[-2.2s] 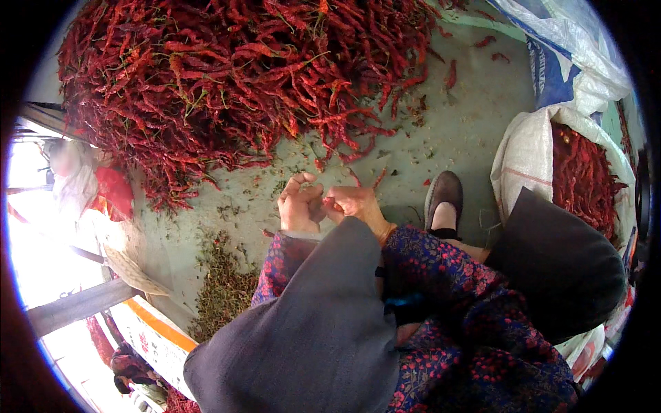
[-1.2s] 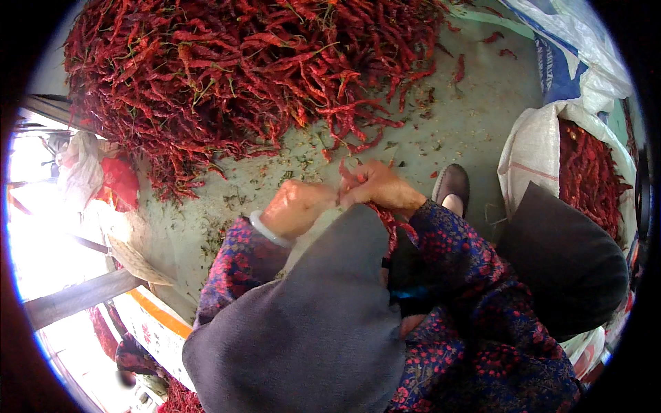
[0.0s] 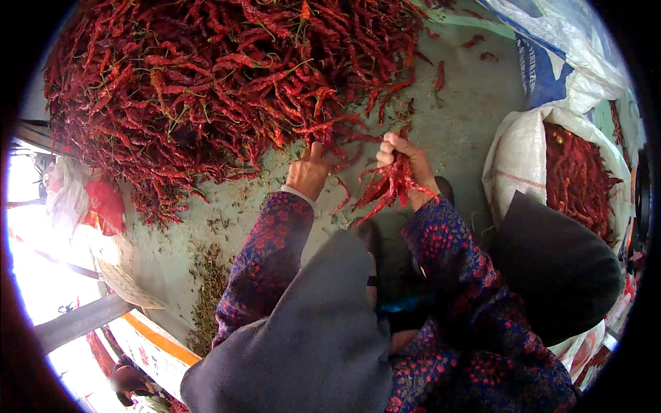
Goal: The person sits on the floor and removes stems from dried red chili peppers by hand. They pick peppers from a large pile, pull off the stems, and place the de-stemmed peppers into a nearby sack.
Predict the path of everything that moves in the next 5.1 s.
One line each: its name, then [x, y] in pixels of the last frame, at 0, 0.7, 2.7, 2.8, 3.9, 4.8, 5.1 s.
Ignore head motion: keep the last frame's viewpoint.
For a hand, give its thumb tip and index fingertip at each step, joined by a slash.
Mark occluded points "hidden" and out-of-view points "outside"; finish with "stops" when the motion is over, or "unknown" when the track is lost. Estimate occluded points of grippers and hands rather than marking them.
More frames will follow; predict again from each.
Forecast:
bunch of dried red chili peppers: [393, 181] [351, 209] [372, 190] [371, 190] [362, 189] [365, 224] [389, 176]
left hand: [320, 170]/[332, 157] [313, 202]/[316, 193] [314, 192]/[315, 185] [317, 193]/[316, 187] [336, 199]/[335, 186] [324, 214]/[324, 223] [263, 270]/[264, 266]
right hand: [396, 133]/[393, 140] [333, 197]/[333, 184] [331, 194]/[328, 179] [333, 197]/[329, 181] [346, 165]/[346, 160] [339, 222]/[342, 215] [388, 144]/[387, 136]

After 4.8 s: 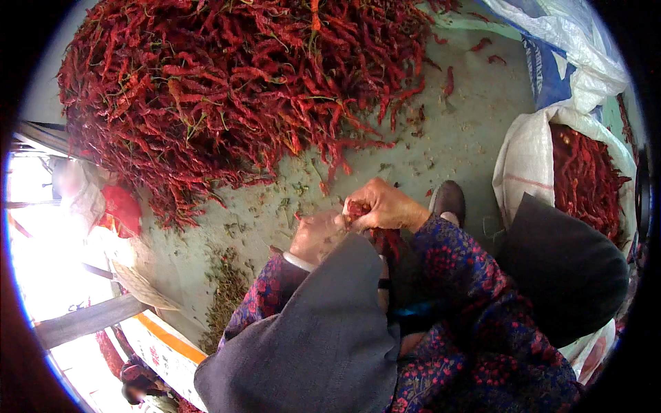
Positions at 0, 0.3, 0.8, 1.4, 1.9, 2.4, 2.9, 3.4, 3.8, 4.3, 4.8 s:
bunch of dried red chili peppers: [377, 227] [400, 181] [393, 184] [385, 193] [385, 193] [366, 186] [389, 185] [380, 197] [374, 213] [352, 206] [404, 174]
small handful of dried red chilies: hidden hidden [336, 150] [323, 168] [327, 165] [334, 158] [328, 164] hidden hidden hidden hidden
left hand: [338, 218]/[338, 227] [278, 272]/[280, 269] [346, 164]/[329, 166] [329, 169]/[331, 168] [323, 165]/[330, 160] [339, 163]/[349, 166] [319, 160]/[339, 163] [356, 187]/[352, 153] [342, 190]/[340, 193] [317, 216]/[318, 208] [306, 202]/[305, 190]
right hand: [352, 226]/[355, 219] [398, 150]/[397, 143] [395, 151]/[397, 153] [382, 160]/[381, 161] [373, 168]/[376, 164] [353, 180]/[347, 166] [381, 155]/[379, 147] [362, 169]/[365, 160] [353, 204]/[350, 193] [339, 209]/[340, 205] [412, 139]/[406, 143]

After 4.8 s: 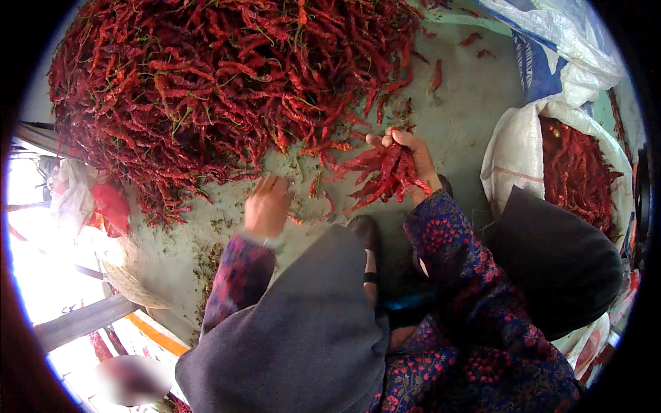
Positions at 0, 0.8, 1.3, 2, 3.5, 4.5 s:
bunch of dried red chili peppers: [388, 168] [369, 185] [361, 198] [364, 203] [364, 189] [369, 191]
orange-red dried chili pepper: [324, 148] [318, 163] [332, 183] [352, 213] [347, 198] hidden
left hand: [290, 198]/[289, 186] [318, 169]/[319, 166] [325, 176]/[328, 175] [331, 172]/[329, 177] [238, 283]/[234, 284] [340, 198]/[338, 187]
right hand: [395, 132]/[390, 137] [364, 156]/[361, 149] [345, 182]/[345, 173] [346, 177]/[343, 174] [348, 167]/[351, 163] [352, 171]/[357, 164]

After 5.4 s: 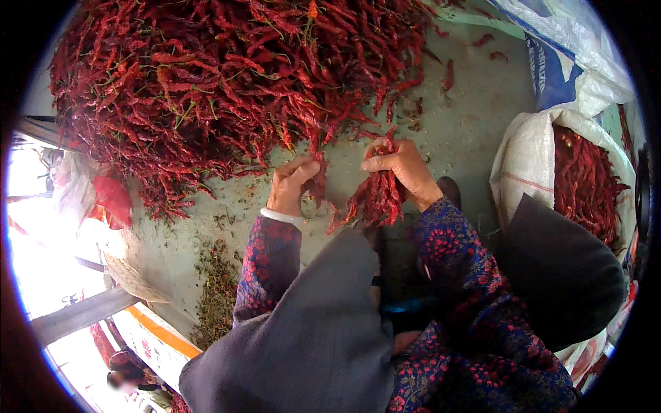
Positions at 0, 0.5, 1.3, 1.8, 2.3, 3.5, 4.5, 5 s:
bunch of dried red chili peppers: [379, 193] [363, 196] [378, 188] [350, 197] [363, 192] [382, 177] [375, 186] [376, 189]
small handful of dried red chilies: [317, 176] [338, 172] [314, 159] [321, 189] hidden hidden hidden hidden
small handful of dried red chilies: hidden hidden hidden hidden hidden hidden [297, 148] [293, 166]
left hand: [315, 163]/[321, 167] [343, 173]/[341, 167] [312, 158]/[317, 154] [327, 164]/[337, 160] [337, 175]/[337, 169] [235, 303]/[234, 295] [319, 160]/[314, 141] [297, 153]/[305, 141]
right hand: [367, 163]/[370, 157] [351, 171]/[354, 160] [371, 160]/[368, 150] [338, 190]/[338, 182] [350, 174]/[352, 165] [387, 139]/[385, 130] [371, 156]/[366, 146] [370, 160]/[364, 149]

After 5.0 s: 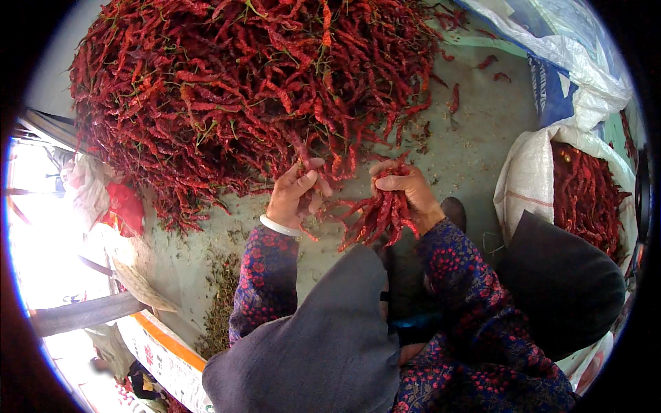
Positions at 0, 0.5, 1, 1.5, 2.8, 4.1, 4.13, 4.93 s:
bunch of dried red chili peppers: [386, 209] [378, 196] [380, 204] [381, 208] [385, 216] [386, 224] [386, 225] [388, 218]
small handful of dried red chilies: [310, 186] [341, 174] [349, 178] [356, 188] [357, 202] hidden hidden hidden
left hand: [314, 173]/[321, 162] [337, 159]/[343, 150] [335, 154]/[358, 155] [355, 176]/[355, 166] [355, 176]/[359, 167] [347, 192]/[348, 196] [346, 193]/[348, 196] [240, 215]/[243, 232]
right hand: [381, 182]/[376, 171] [363, 182]/[363, 165] [372, 173]/[374, 159] [370, 176]/[367, 167] [368, 191]/[364, 177] [362, 208]/[363, 197] [362, 210]/[363, 199] [380, 191]/[376, 183]

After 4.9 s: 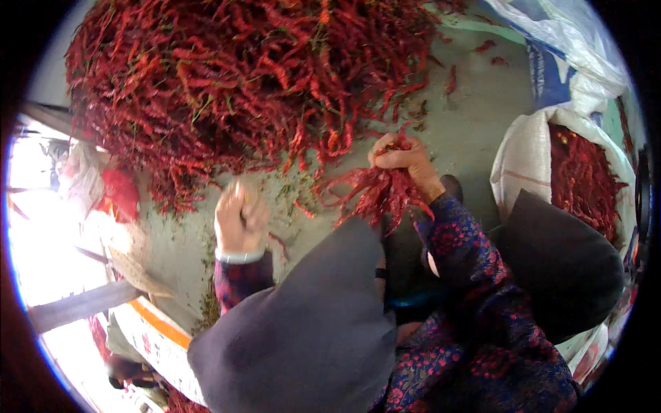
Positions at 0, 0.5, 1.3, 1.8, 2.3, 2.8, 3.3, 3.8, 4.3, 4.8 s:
bunch of dried red chili peppers: [386, 190] [406, 177] [382, 183] [384, 179] [388, 175] [378, 173] [376, 188] [376, 191] [366, 192] [365, 208]
small handful of dried red chilies: hidden hidden [289, 133] [293, 137] [332, 149] [326, 153] hidden hidden hidden hidden
left hand: [235, 188]/[238, 206] [246, 273]/[243, 268] [306, 139]/[292, 139] [285, 133]/[293, 135] [319, 163]/[328, 161] [333, 161]/[334, 158] [357, 171]/[354, 170] [356, 161]/[355, 154] [342, 143]/[343, 147] [350, 178]/[345, 177]
right hand: [378, 163]/[374, 155] [403, 147]/[395, 141] [385, 150]/[375, 144] [388, 147]/[381, 146] [386, 142]/[384, 141] [374, 141]/[371, 139] [366, 159]/[366, 150] [360, 168]/[366, 152] [347, 172]/[356, 153] [348, 192]/[347, 184]

